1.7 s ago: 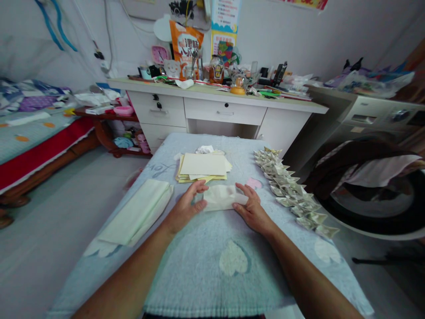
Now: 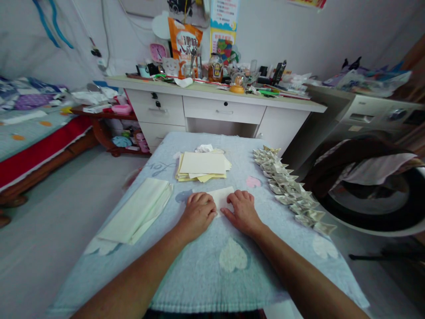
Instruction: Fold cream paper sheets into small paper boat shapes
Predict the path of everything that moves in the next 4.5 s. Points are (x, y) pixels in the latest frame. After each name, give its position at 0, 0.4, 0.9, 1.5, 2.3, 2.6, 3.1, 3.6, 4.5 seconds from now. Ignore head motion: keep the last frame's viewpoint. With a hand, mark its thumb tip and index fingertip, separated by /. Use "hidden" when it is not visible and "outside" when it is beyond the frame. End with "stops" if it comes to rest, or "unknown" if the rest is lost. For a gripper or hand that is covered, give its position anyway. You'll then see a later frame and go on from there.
left hand: (216, 214)/(216, 215) (211, 218)/(210, 213) (209, 218)/(212, 196) (210, 218)/(214, 188) (217, 204)/(209, 185) (214, 201)/(202, 180) (212, 202)/(203, 180) (207, 208)/(209, 191) (211, 212)/(210, 212)
right hand: (222, 210)/(228, 204) (223, 211)/(234, 199) (234, 202)/(238, 195) (234, 199)/(239, 184) (232, 199)/(238, 193) (235, 204)/(237, 185) (231, 213)/(223, 210) (223, 215)/(224, 218) (224, 208)/(228, 213)

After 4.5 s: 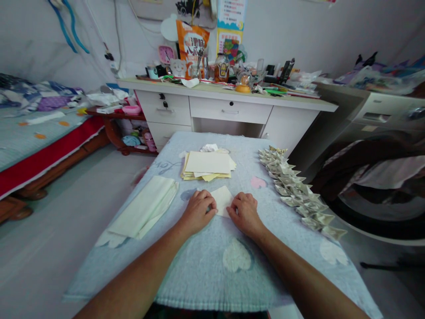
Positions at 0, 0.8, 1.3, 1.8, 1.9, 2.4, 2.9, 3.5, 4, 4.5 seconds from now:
left hand: (215, 210)/(215, 211) (213, 209)/(215, 210) (215, 212)/(214, 208) (211, 214)/(214, 210) (211, 214)/(214, 211) (213, 211)/(214, 211) (213, 211)/(213, 211) (206, 206)/(214, 209) (216, 211)/(214, 209) (216, 211)/(214, 210)
right hand: (229, 208)/(233, 213) (228, 208)/(227, 211) (220, 212)/(226, 209) (225, 212)/(228, 210) (225, 212)/(229, 213) (225, 212)/(230, 213) (225, 211)/(230, 213) (226, 211)/(230, 211) (226, 210)/(231, 211) (226, 210)/(227, 204)

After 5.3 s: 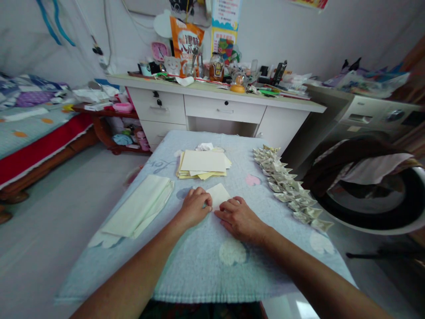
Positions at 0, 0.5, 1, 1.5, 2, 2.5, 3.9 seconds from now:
cream paper sheet: (218, 197) (221, 200) (219, 200) (220, 199) (219, 195) (217, 199) (210, 213)
left hand: (209, 208)/(210, 207) (208, 208)/(210, 207) (209, 208)/(214, 195) (209, 207)/(207, 177) (210, 193)/(208, 193) (208, 197)/(208, 197) (208, 203)/(210, 197)
right hand: (222, 223)/(215, 216) (242, 229)/(236, 224) (223, 202)/(226, 184) (223, 198)/(224, 190) (224, 195)/(223, 185) (226, 195)/(224, 190) (218, 206)/(213, 207)

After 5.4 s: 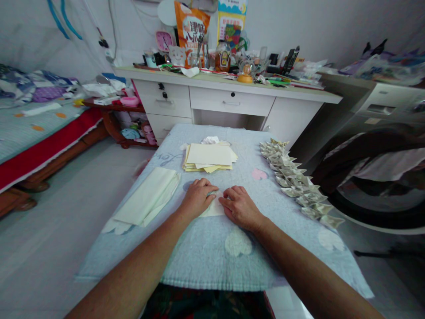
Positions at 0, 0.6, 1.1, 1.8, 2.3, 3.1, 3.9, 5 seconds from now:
left hand: (214, 196)/(219, 189) (214, 196)/(219, 185) (214, 197)/(220, 191) (214, 196)/(220, 191) (215, 195)/(217, 195) (215, 198)/(220, 191) (214, 202)/(215, 203) (212, 213)/(213, 208)
right hand: (225, 207)/(221, 204) (224, 207)/(220, 204) (223, 207)/(220, 205) (224, 207)/(219, 205) (233, 213)/(228, 211) (227, 209)/(223, 200) (220, 216)/(219, 205) (222, 209)/(219, 208)

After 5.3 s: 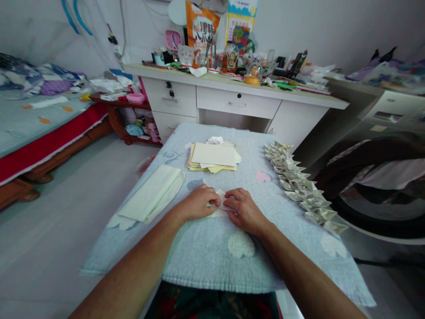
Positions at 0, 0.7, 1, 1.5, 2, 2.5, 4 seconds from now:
left hand: (212, 208)/(218, 210) (216, 206)/(216, 209) (216, 205)/(215, 208) (215, 209)/(217, 209) (218, 205)/(216, 208) (215, 204)/(215, 205) (198, 204)/(204, 204)
right hand: (229, 211)/(223, 208) (228, 206)/(229, 207) (233, 206)/(233, 207) (228, 209)/(225, 207) (226, 206)/(225, 207) (231, 202)/(234, 204) (223, 221)/(218, 208)

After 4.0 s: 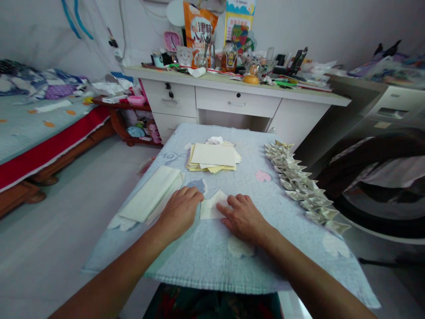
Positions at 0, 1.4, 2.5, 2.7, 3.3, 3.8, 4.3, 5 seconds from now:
cream paper sheet: (214, 206) (222, 206) (223, 183) (224, 186) (225, 194) stops
left hand: (197, 204)/(204, 204) (202, 216)/(203, 217) (219, 188)/(217, 184) (222, 191)/(220, 186) (212, 196)/(220, 194) (213, 202)/(214, 203) (216, 201)/(216, 205) (213, 195)/(210, 198)
right hand: (223, 221)/(218, 209) (249, 206)/(247, 208) (226, 200)/(229, 187) (228, 197)/(231, 194) (243, 199)/(235, 196) (244, 204)/(234, 200) (240, 204)/(233, 200) (235, 193)/(237, 196)

